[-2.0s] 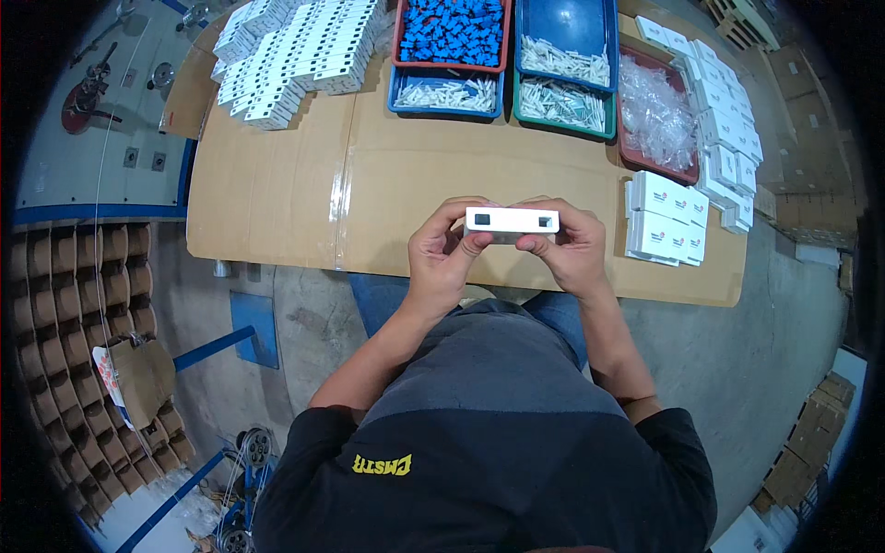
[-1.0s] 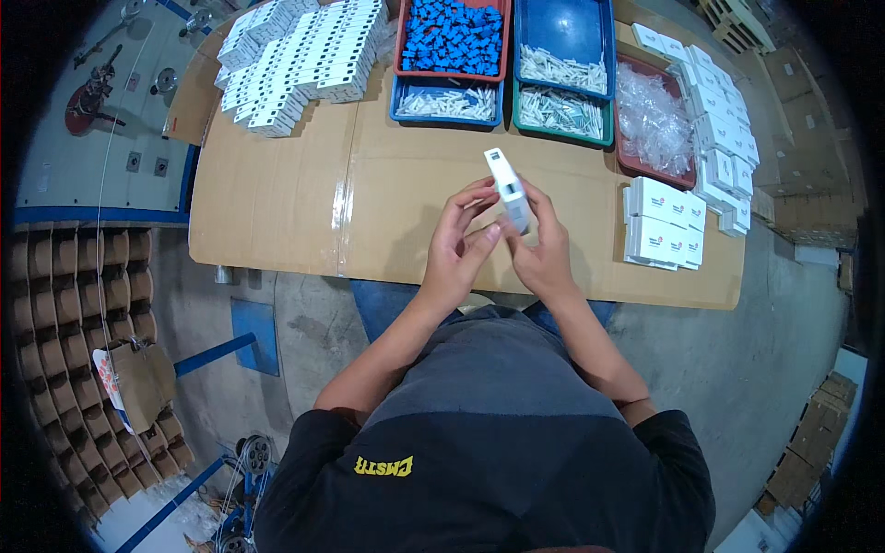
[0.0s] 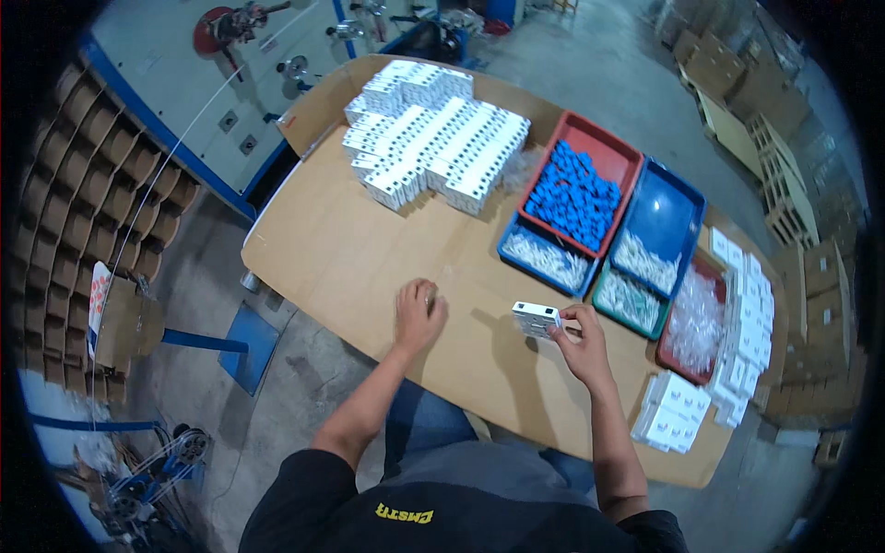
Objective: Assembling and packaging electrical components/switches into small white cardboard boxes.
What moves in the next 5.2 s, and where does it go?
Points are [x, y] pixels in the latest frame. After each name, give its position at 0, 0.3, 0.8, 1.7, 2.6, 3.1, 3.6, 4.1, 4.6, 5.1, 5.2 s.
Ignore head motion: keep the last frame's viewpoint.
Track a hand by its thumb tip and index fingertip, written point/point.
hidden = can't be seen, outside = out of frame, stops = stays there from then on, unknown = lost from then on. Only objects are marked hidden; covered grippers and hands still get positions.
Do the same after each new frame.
white plastic terminal box: [536, 319] [508, 195] [467, 91] [455, 87] [455, 87] hidden hidden hidden hidden hidden hidden
left hand: [441, 299]/[433, 285] [449, 307]/[433, 289] [457, 311]/[437, 289] unknown
right hand: [555, 326]/[562, 315] [531, 211]/[538, 203] [481, 97]/[488, 96] [470, 99]/[478, 100] [547, 395]/[543, 392] [545, 422]/[540, 417] [543, 421]/[538, 417] [541, 414]/[537, 411] [548, 414]/[543, 411] [674, 428]/[681, 425] [693, 420]/[699, 420]

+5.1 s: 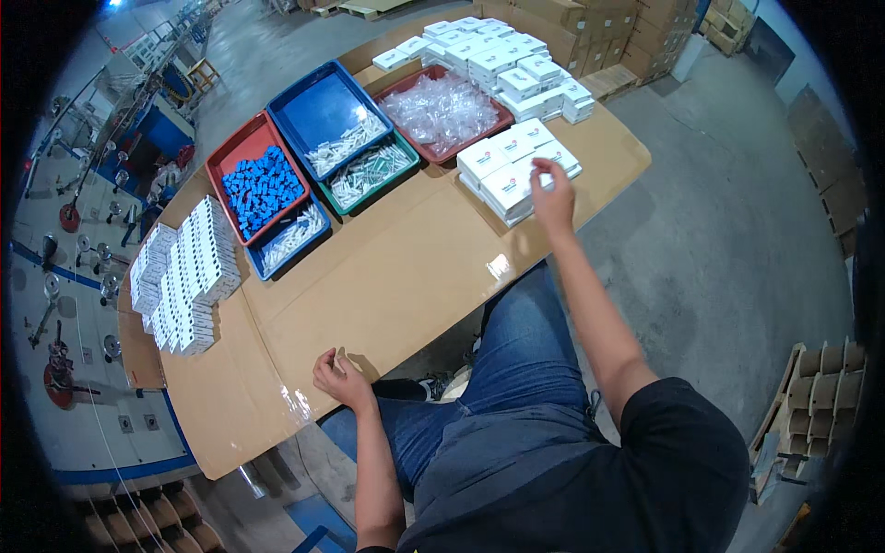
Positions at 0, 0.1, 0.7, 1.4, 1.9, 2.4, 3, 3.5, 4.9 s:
white plastic terminal box: [532, 134] [532, 134] [536, 134] [546, 123] [455, 158] [457, 212] [395, 312] [390, 325] [406, 334]
left hand: [338, 359]/[331, 353] [341, 358]/[335, 351] [342, 358]/[338, 354] [343, 357]/[338, 353] [342, 354]/[336, 353] [349, 329]/[350, 318] [372, 309]/[381, 278] [362, 321]/[388, 296] [383, 328]/[394, 311]
right hand: [530, 173]/[532, 163] [544, 148]/[550, 140] [535, 138]/[554, 143] [561, 119]/[557, 127] [483, 169]/[479, 144] [475, 198]/[452, 193] [405, 321]/[381, 268] [402, 372]/[365, 304] [436, 342]/[381, 305]

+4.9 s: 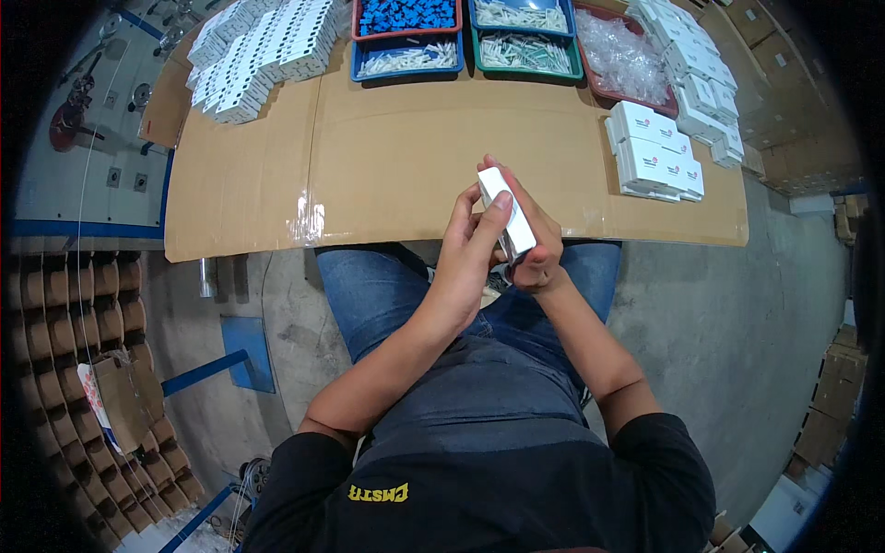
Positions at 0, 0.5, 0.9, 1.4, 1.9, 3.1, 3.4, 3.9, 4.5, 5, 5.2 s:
white plastic terminal box: [506, 214] [490, 206] [486, 195] [494, 207] [492, 212] [501, 217] [455, 192] [472, 206] [472, 211] [464, 207] [473, 206]
left hand: [493, 192]/[498, 185] [496, 198]/[471, 172] [515, 245]/[454, 154] [513, 261]/[463, 166] [516, 270]/[461, 172] [511, 246]/[484, 228] [482, 218]/[426, 157] [450, 185]/[488, 192] [451, 195]/[484, 193] [446, 189]/[481, 187] [445, 180]/[483, 185]
right hand: [548, 244]/[502, 169] [532, 182]/[491, 168] [494, 238]/[486, 163] [517, 239]/[494, 172] [527, 249]/[494, 179] [539, 259]/[505, 192] [500, 269]/[491, 170] [467, 245]/[471, 168] [471, 255]/[476, 175] [487, 235]/[467, 168] [520, 202]/[467, 171]

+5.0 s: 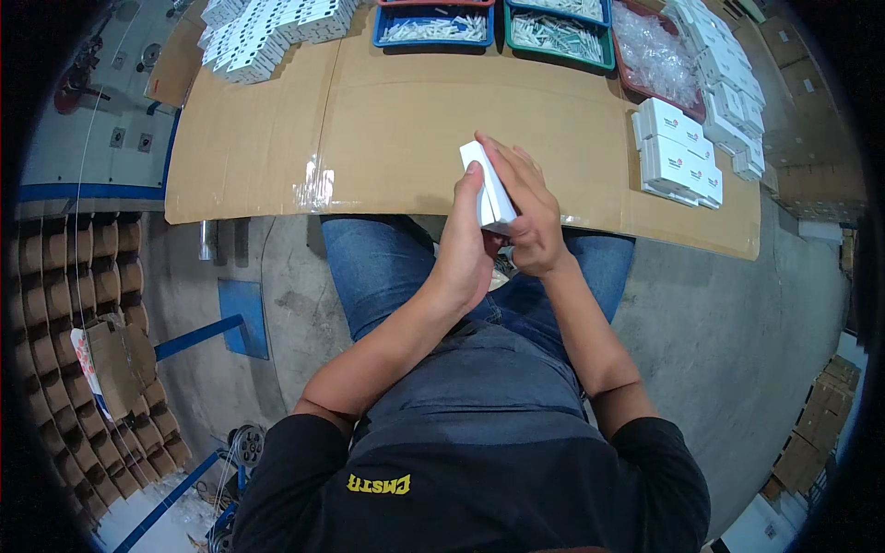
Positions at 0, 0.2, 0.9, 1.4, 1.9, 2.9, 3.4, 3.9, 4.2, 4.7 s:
left hand: [471, 164]/[506, 166] [471, 154]/[508, 165] [492, 187]/[468, 141] [479, 167]/[517, 172] [479, 173]/[510, 172] [476, 177]/[510, 181] [432, 153]/[502, 174] [436, 161]/[493, 165] [442, 167]/[491, 171] [449, 165]/[471, 153]
right hand: [512, 218]/[495, 145] [549, 187]/[493, 148] [519, 197]/[495, 143] [489, 223]/[494, 150] [490, 232]/[497, 157] [506, 226]/[495, 158] [504, 224]/[488, 166] [466, 237]/[477, 155] [484, 235]/[481, 160] [491, 217]/[481, 153]

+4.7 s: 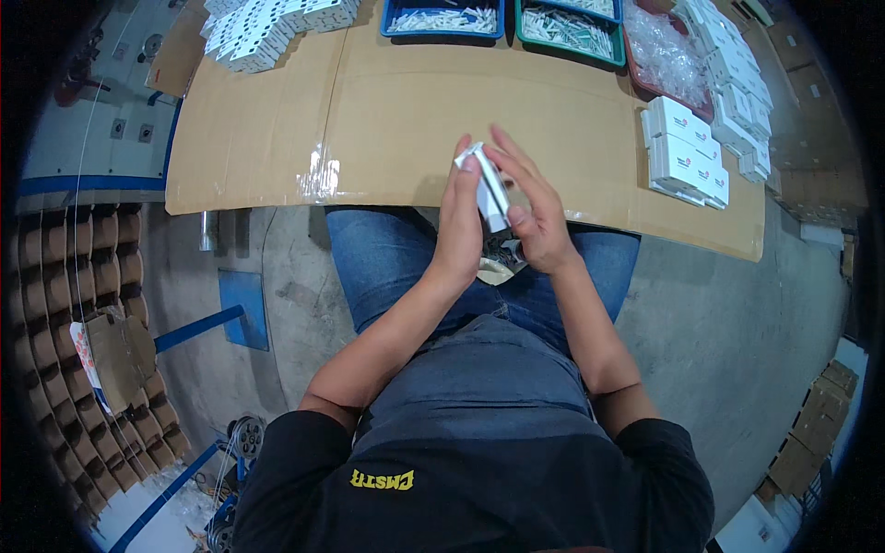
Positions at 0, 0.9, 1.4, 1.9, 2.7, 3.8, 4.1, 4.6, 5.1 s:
white plastic terminal box: [485, 187] [492, 184] [480, 179] [487, 171] [456, 179] [462, 182] [475, 182] [480, 172] [508, 185]
left hand: [458, 158]/[479, 147] [508, 197]/[480, 151] [457, 151]/[475, 160] [463, 158]/[480, 155] [432, 161]/[471, 159] [441, 163]/[481, 162] [435, 153]/[486, 161] [495, 196]/[455, 140] [510, 231]/[491, 142]
right hand: [502, 212]/[491, 146] [510, 193]/[495, 154] [515, 187]/[505, 147] [494, 202]/[493, 152] [469, 207]/[463, 164] [477, 206]/[468, 165] [502, 184]/[486, 155] [528, 160]/[500, 148] [524, 179]/[511, 144]

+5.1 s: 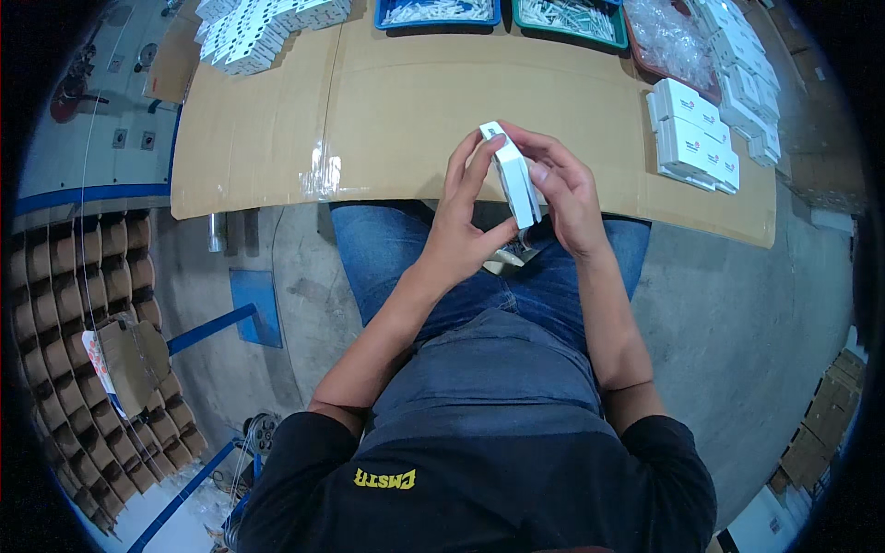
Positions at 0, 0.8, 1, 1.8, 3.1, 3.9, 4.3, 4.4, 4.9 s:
white plastic terminal box: [512, 174] [481, 177] [485, 181] [488, 179] [502, 179] [491, 178] [487, 182] [490, 189] [507, 205]
left hand: [516, 222]/[492, 131] [455, 157]/[495, 151] [456, 161]/[495, 155] [474, 163]/[474, 141] [483, 178]/[489, 154] [513, 221]/[466, 136] [513, 236]/[461, 140] [513, 244]/[458, 141] [508, 248]/[485, 152]
right hand: [527, 168]/[513, 132] [478, 213]/[482, 145] [486, 213]/[484, 147] [516, 209]/[495, 149] [510, 214]/[513, 137] [514, 199]/[496, 145] [511, 218]/[496, 148] [513, 227]/[497, 149] [529, 226]/[503, 164]

